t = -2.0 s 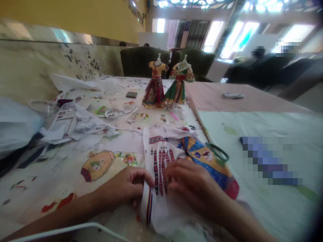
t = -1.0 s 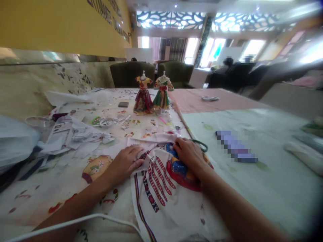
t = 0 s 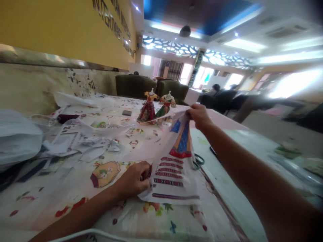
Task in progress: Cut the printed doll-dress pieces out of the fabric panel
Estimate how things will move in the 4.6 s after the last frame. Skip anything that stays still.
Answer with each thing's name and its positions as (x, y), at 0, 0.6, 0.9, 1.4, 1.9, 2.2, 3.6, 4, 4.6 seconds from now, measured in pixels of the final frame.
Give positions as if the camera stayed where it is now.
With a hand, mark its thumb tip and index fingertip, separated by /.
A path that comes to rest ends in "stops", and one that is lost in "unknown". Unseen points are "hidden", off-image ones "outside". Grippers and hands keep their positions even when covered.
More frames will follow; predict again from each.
white fabric panel printed with doll-dress pieces: (173, 158) (166, 159) (170, 164) (181, 178) (182, 177) (186, 176) (181, 172) (183, 172) (184, 170)
left hand: (146, 183)/(143, 179) (157, 179)/(145, 178) (161, 188)/(151, 185) (146, 175)/(152, 168) (136, 161)/(137, 164) (131, 166)/(131, 170) (124, 122)/(121, 120) (145, 141)/(147, 141) (136, 144)/(136, 147)
right hand: (181, 108)/(182, 107) (181, 177)/(173, 169) (201, 186)/(201, 197) (173, 164)/(166, 153) (179, 161)/(177, 151) (181, 160)/(180, 151) (182, 160)/(180, 152) (179, 169)/(173, 156) (187, 165)/(182, 169)

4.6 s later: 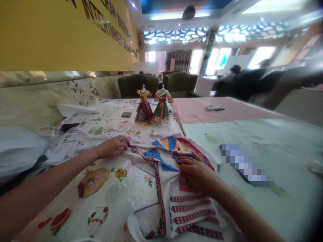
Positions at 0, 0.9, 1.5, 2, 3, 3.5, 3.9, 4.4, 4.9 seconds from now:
white fabric panel printed with doll-dress pieces: (179, 178) (175, 181) (174, 178) (175, 182) (172, 180) (171, 183) (170, 182) (169, 178) (172, 183)
left hand: (126, 149)/(127, 152) (138, 142)/(139, 137) (143, 138)/(146, 134) (143, 174)/(145, 164) outside/(152, 212) (151, 222)/(146, 181) (146, 167)/(144, 154) (146, 148)/(148, 140) (133, 170)/(131, 167)
right hand: (183, 172)/(177, 177) (168, 218)/(160, 186) (172, 230)/(179, 237) (172, 187)/(169, 165) (168, 192)/(165, 168) (165, 192)/(163, 166) (161, 217)/(153, 178) (156, 241)/(144, 195) (216, 163)/(210, 155)

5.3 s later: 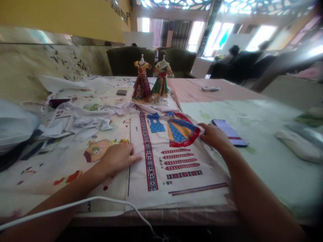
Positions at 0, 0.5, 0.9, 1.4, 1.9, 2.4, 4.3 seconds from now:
green-handled scissors: hidden hidden hidden hidden (233, 223) (219, 173) (202, 233)
left hand: (139, 155)/(131, 158) (142, 149)/(137, 146) (141, 157)/(143, 139) (137, 157)/(143, 141) (144, 154)/(146, 139) (140, 176)/(151, 166) (142, 184)/(144, 187)

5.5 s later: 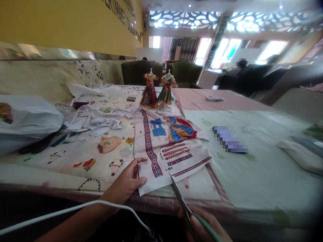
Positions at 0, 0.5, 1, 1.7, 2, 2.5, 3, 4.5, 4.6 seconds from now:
green-handled scissors: hidden hidden (183, 214) (171, 215) (169, 210) (170, 211) (170, 212) (167, 212) (167, 211)
left hand: (150, 180)/(147, 160) (142, 165)/(136, 155) (156, 177)/(153, 160) (155, 183)/(155, 159) (154, 182)/(154, 157) (154, 181)/(154, 160) (154, 179)/(154, 160) (150, 187)/(152, 189) (149, 185)/(151, 188)

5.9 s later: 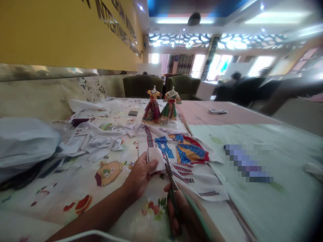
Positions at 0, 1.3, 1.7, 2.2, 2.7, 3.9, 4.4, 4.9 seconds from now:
green-handled scissors: (173, 186) (184, 198) (182, 197) (186, 194) (185, 204) (183, 209) (182, 206) (183, 210)
left hand: (162, 158)/(160, 152) (168, 168)/(168, 159) (170, 170)/(169, 161) (165, 168)/(165, 158) (170, 170)/(169, 160) (169, 170)/(164, 151) stops
right hand: (175, 187)/(166, 192) (186, 208)/(172, 203) (185, 208)/(173, 203) (191, 197)/(176, 199) (190, 209)/(175, 211) (185, 216)/(169, 213) (186, 216)/(170, 212) (182, 217)/(170, 216)

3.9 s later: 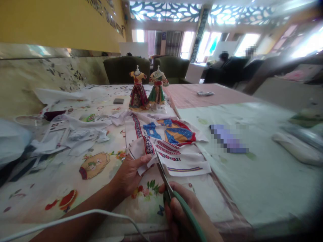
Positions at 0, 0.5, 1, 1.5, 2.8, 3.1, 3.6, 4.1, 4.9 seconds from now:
white fabric panel printed with doll-dress pieces: (165, 143) (164, 144) (165, 143) (165, 142) (166, 143) (166, 143) (166, 142) (163, 141) (158, 138)
green-handled scissors: (169, 188) (168, 187) (168, 190) (168, 188) (168, 190) (168, 188) (168, 188) (169, 189) (163, 174)
right hand: (169, 196)/(157, 193) (170, 195)/(157, 193) (166, 197)/(157, 196) (169, 197)/(157, 193) (165, 195)/(157, 195) (168, 195)/(156, 191) (166, 194)/(157, 193) (165, 194)/(157, 193) (150, 182)/(154, 178)

